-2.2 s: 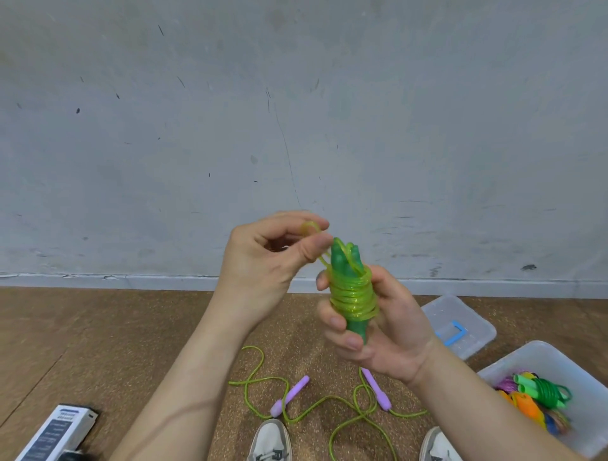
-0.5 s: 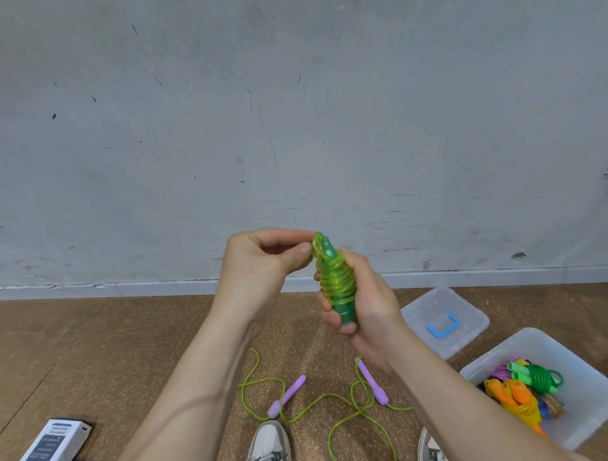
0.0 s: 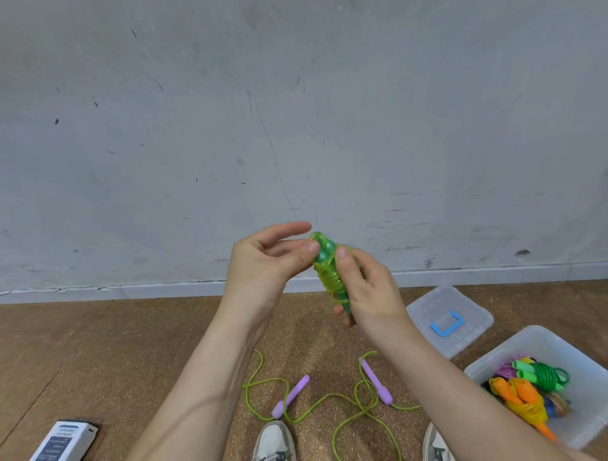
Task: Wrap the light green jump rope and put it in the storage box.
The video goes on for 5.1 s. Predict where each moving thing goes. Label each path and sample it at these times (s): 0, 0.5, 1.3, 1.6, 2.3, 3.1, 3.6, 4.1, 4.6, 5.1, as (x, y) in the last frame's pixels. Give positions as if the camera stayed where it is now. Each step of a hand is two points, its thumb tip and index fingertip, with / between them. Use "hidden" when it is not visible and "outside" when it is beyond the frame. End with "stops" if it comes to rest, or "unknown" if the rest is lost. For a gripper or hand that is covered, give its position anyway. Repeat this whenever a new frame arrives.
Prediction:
light green jump rope with green handles: (330, 272) (334, 285) (338, 283) (347, 284) (349, 280) (351, 281) (349, 277) (402, 271) (492, 298) (544, 373)
left hand: (318, 243)/(312, 228) (318, 256)/(323, 250) (320, 263)/(318, 263) (329, 260)/(323, 262) (337, 245)/(327, 270) (342, 231)/(337, 266) (327, 233)/(323, 267) (380, 251)/(389, 277) (468, 281)/(475, 294) (526, 357)/(521, 371)
right hand: (336, 245)/(322, 260) (324, 260)/(321, 250) (339, 242)/(308, 256) (342, 242)/(324, 276) (358, 229)/(322, 270) (347, 238)/(333, 278) (346, 239)/(328, 263) (373, 290)/(390, 245) (489, 329)/(489, 282) (543, 395)/(542, 362)

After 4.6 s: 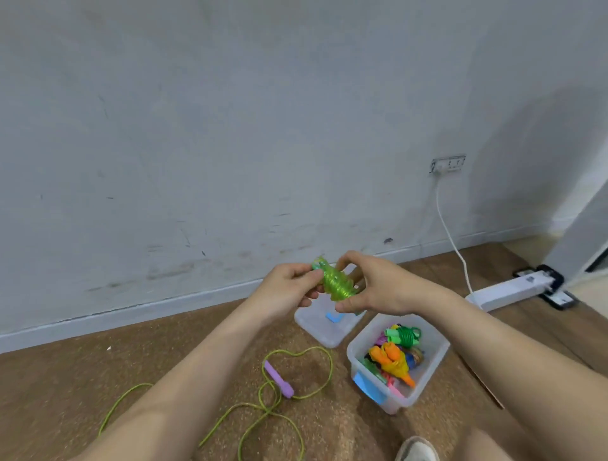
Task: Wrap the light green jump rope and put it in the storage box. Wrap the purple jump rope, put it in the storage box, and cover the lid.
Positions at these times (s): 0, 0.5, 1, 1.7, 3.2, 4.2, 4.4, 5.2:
light green jump rope with green handles: (336, 282) (395, 334) (415, 358) hidden hidden hidden hidden hidden
purple-handled jump rope with green cord: (270, 397) (270, 397) (270, 397) (270, 397) (244, 375) (144, 347) (168, 331) (172, 325)
left hand: (319, 271)/(327, 281) (383, 325)/(380, 337) (413, 342)/(417, 342) (390, 364)/(399, 352) (248, 416)/(251, 418) (60, 190)/(63, 189) (177, 258)/(161, 227) (127, 185)/(108, 164)
right hand: (332, 308)/(334, 269) (395, 352)/(394, 326) (415, 346)/(426, 348) (417, 352)/(417, 353) (263, 282)/(257, 287) (186, 285)/(188, 307) (188, 266)/(189, 292) (192, 310)/(199, 323)

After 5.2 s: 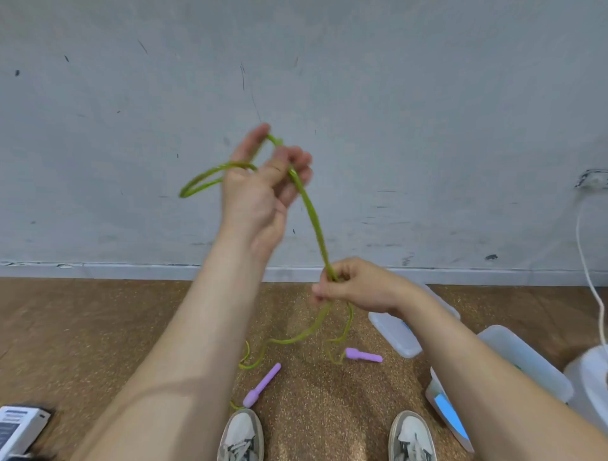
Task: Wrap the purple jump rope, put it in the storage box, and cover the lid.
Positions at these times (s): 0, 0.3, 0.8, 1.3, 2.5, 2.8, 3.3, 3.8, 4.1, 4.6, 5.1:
purple-handled jump rope with green cord: (325, 306) (337, 303) (331, 345) (319, 361) (326, 326) (339, 316) (339, 322) (349, 286) (349, 302) (339, 325) (296, 288)
left hand: (286, 153)/(271, 130) (234, 204)/(207, 200) (338, 253)/(344, 284) (337, 233)/(336, 256) (326, 300)/(324, 298) (308, 232)/(317, 243) (193, 181)/(222, 191) (326, 281)/(334, 324) (295, 220)/(298, 237) (326, 238)/(316, 244) (270, 218)/(264, 218)
right hand: (311, 289)/(317, 303) (334, 247)/(339, 270) (340, 215)/(333, 245) (335, 211)/(304, 250) (338, 223)/(328, 234) (299, 256)/(287, 278) (301, 288)/(309, 299) (365, 208)/(363, 214) (329, 244)/(296, 247) (282, 264)/(285, 264) (278, 309)/(282, 283)

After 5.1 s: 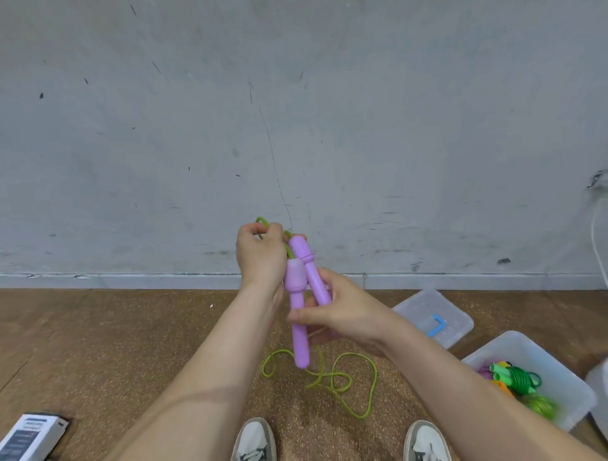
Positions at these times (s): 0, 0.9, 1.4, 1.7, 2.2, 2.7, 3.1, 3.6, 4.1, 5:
purple-handled jump rope with green cord: (306, 295) (300, 287) (320, 244) (347, 245) (350, 313) (326, 345) (338, 268) (372, 237) (330, 338) (364, 247)
left hand: (279, 226)/(273, 227) (247, 212)/(245, 226) (310, 241)/(306, 254) (324, 255)/(326, 252) (338, 316)/(339, 301) (352, 320)/(322, 318) (350, 269)/(342, 276) (333, 277)/(328, 282) (340, 306)/(337, 298) (344, 276)/(328, 294)
right hand: (288, 315)/(291, 289) (289, 303)/(287, 312) (312, 249)/(304, 258) (331, 265)/(338, 267) (363, 331)/(374, 327) (350, 381)/(354, 380) (335, 296)/(339, 306) (365, 261)/(373, 267) (350, 362)/(361, 352) (356, 276)/(378, 271)

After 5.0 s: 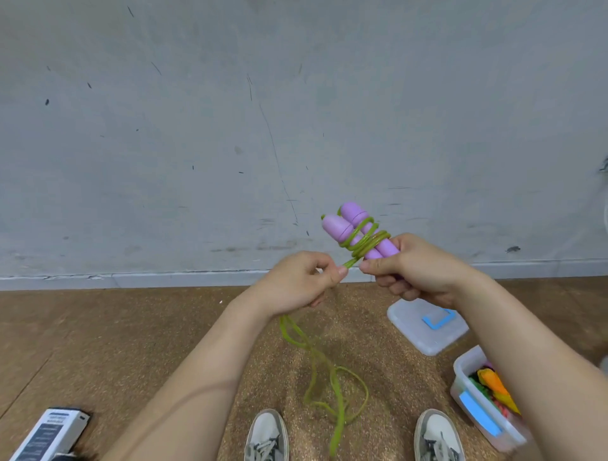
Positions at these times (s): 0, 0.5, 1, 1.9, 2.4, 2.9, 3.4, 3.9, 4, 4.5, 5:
purple-handled jump rope with green cord: (367, 239) (341, 277) (327, 346) (373, 237) (340, 316) (331, 298) (373, 220) (344, 277) (341, 295) (339, 346) (365, 229)
left hand: (348, 268)/(332, 286) (332, 279)/(331, 267) (338, 335)/(324, 318) (342, 267)/(330, 270) (331, 327)/(331, 294) (342, 259)/(329, 282) (340, 261)/(338, 281) (335, 292)/(330, 280) (333, 307)/(332, 295) (340, 323)/(330, 312) (346, 254)/(351, 278)
right hand: (360, 268)/(381, 262) (352, 292)/(361, 292) (352, 359)/(353, 348) (373, 268)/(380, 262) (359, 322)/(364, 317) (336, 352)/(360, 344) (361, 255)/(375, 251) (357, 294)/(364, 294) (356, 307)/(366, 309) (354, 370)/(365, 358) (348, 260)/(353, 268)

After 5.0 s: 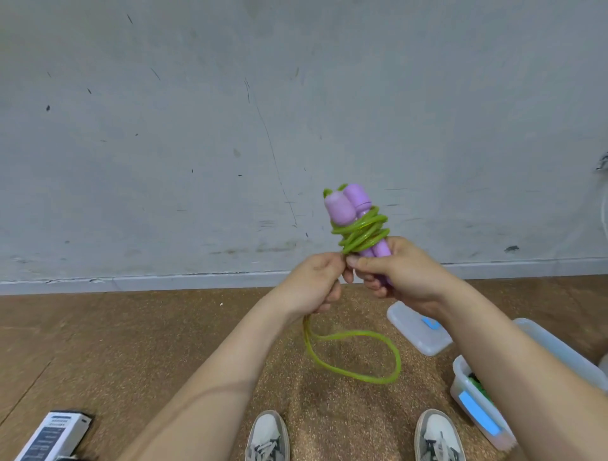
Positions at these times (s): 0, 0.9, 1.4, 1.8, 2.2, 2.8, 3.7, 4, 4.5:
purple-handled jump rope with green cord: (361, 230) (334, 325) (348, 298) (347, 257) (346, 264) (365, 246) (365, 249) (368, 245) (372, 246)
left hand: (342, 255)/(347, 279) (330, 310)/(326, 294) (330, 277)/(340, 269) (321, 254)/(334, 256) (329, 242)/(327, 238) (298, 255)/(334, 234) (308, 205)/(302, 200) (314, 212)/(323, 209) (320, 212)/(333, 213)
right hand: (344, 261)/(349, 269) (354, 332)/(356, 326) (359, 335)/(353, 326) (339, 288)/(341, 236) (333, 235)/(335, 246) (369, 210)/(344, 229) (366, 213)/(341, 241) (371, 208)/(345, 234) (374, 208)/(346, 229)

